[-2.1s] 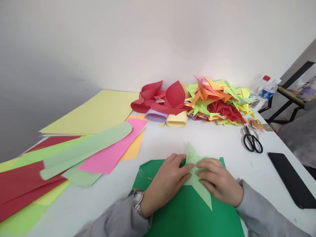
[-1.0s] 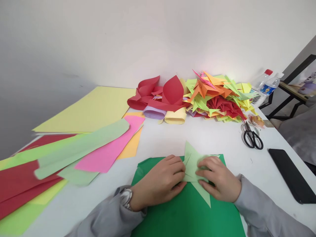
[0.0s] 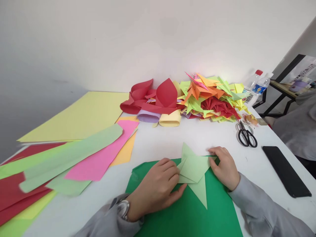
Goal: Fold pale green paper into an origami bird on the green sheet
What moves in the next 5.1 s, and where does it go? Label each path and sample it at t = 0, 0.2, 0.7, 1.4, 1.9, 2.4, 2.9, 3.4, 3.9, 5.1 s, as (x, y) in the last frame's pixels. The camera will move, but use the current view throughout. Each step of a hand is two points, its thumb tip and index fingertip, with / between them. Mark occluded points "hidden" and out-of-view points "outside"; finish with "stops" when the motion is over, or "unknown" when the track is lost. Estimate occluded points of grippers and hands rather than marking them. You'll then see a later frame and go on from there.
left hand: (186, 182)/(177, 188) (186, 182)/(179, 187) (195, 200)/(202, 177) (186, 185)/(194, 181) (188, 182)/(193, 178) (188, 182)/(194, 177) (175, 179)/(186, 171) (172, 167)/(183, 161) (187, 182)/(197, 171) (187, 164)/(190, 162)
right hand: (212, 157)/(208, 152) (210, 159)/(206, 155) (210, 160)/(205, 157) (206, 162)/(205, 160) (202, 170)/(207, 168) (202, 174)/(207, 170) (206, 165)/(208, 160) (207, 170)/(205, 152) (206, 167)/(197, 168) (203, 167)/(200, 159)

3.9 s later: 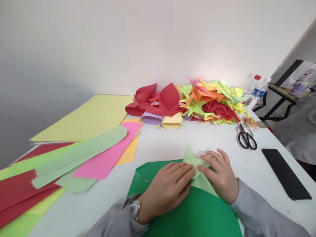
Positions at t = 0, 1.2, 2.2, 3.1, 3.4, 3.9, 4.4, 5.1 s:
pale green origami paper: (197, 170) (194, 169) (197, 166) (195, 168) (195, 167) (194, 169) (190, 167) (185, 163)
left hand: (188, 182)/(198, 171) (188, 164)/(191, 162) (181, 162)/(181, 161) (198, 190)/(202, 179) (198, 190)/(200, 179) (197, 190)/(204, 179) (195, 185)/(199, 176) (190, 180)/(195, 171)
right hand: (206, 167)/(198, 169) (204, 167)/(200, 160) (208, 162)/(206, 155) (205, 168)/(198, 160) (205, 174)/(201, 177) (210, 174)/(209, 179) (211, 171)/(202, 168) (202, 177)/(204, 160)

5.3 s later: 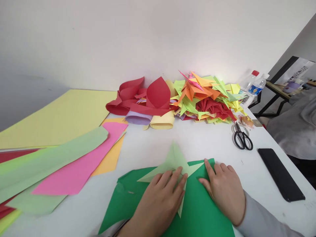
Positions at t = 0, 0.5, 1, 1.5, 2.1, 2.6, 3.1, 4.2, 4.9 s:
pale green origami paper: (178, 168) (186, 169) (183, 175) stops
left hand: (182, 188)/(188, 177) (185, 189)/(191, 178) (173, 173)/(178, 168) (175, 178)/(181, 173) (177, 194)/(177, 176) (179, 195)/(166, 175) (178, 194)/(165, 174) (176, 196)/(174, 170) (173, 184)/(173, 171)
right hand: (198, 179)/(204, 161) (189, 188)/(188, 172) (184, 198)/(183, 171) (184, 197)/(185, 173) (179, 201)/(181, 171) (179, 203)/(181, 171) (180, 202)/(181, 172) (180, 202)/(185, 171) (192, 180)/(188, 175)

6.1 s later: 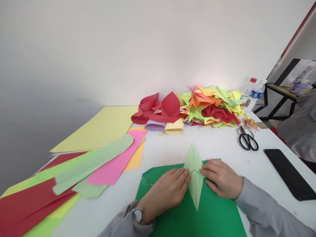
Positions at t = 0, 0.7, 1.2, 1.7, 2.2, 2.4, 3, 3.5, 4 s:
pale green origami paper: (195, 173) (195, 174) (194, 178) (198, 176) (202, 182) (200, 183) (199, 191) (196, 177) (197, 177)
left hand: (188, 183)/(191, 177) (186, 182)/(193, 176) (185, 180)/(196, 171) (194, 179)/(192, 188) (200, 184)/(199, 195) (203, 190)/(200, 200) (194, 188)/(200, 183) (186, 184)/(194, 178) (192, 189)/(197, 187)
right hand: (206, 181)/(198, 173) (206, 173)/(201, 173) (216, 178)/(203, 170) (208, 175)/(202, 175) (202, 202)/(196, 182) (201, 186)/(198, 181) (209, 192)/(199, 187) (201, 181)/(197, 181) (203, 190)/(197, 184)

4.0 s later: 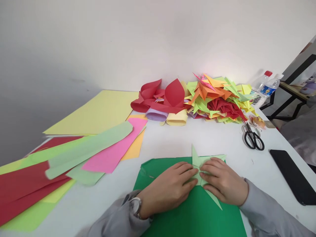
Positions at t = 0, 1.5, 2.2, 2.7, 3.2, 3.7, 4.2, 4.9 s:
pale green origami paper: (199, 172) (199, 169) (200, 166) (199, 166) (198, 169) (200, 168) (199, 169) (200, 174)
left hand: (193, 185)/(199, 183) (194, 179)/(197, 182) (197, 164)/(198, 169) (197, 167)/(196, 170) (188, 170)/(198, 172) (184, 168)/(198, 165) (188, 172)/(197, 169) (191, 179)/(203, 174)
right hand: (205, 186)/(199, 179) (209, 183)/(202, 182) (211, 180)/(200, 178) (204, 189)/(200, 179) (204, 185)/(200, 179) (207, 183)/(202, 181) (207, 183)/(202, 180) (210, 173)/(206, 175)

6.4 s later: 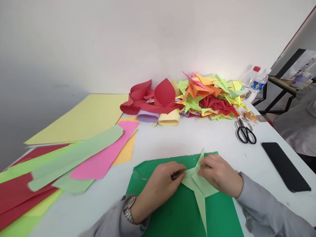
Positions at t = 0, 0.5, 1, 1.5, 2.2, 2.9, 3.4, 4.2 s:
pale green origami paper: (197, 182) (196, 183) (195, 183) (195, 182) (195, 182) (195, 177) (195, 171) (194, 170)
left hand: (184, 173)/(188, 173) (180, 170)/(184, 165) (177, 177)/(186, 180) (189, 186)/(192, 186) (182, 183)/(185, 191) (187, 185)/(187, 182) (189, 178)/(191, 171) (186, 174)/(191, 166)
right hand: (201, 173)/(199, 174) (203, 178)/(195, 182) (199, 194)/(191, 180) (199, 195)/(192, 187) (199, 197)/(191, 175) (207, 170)/(202, 179) (206, 170)/(200, 173) (207, 167)/(200, 170)

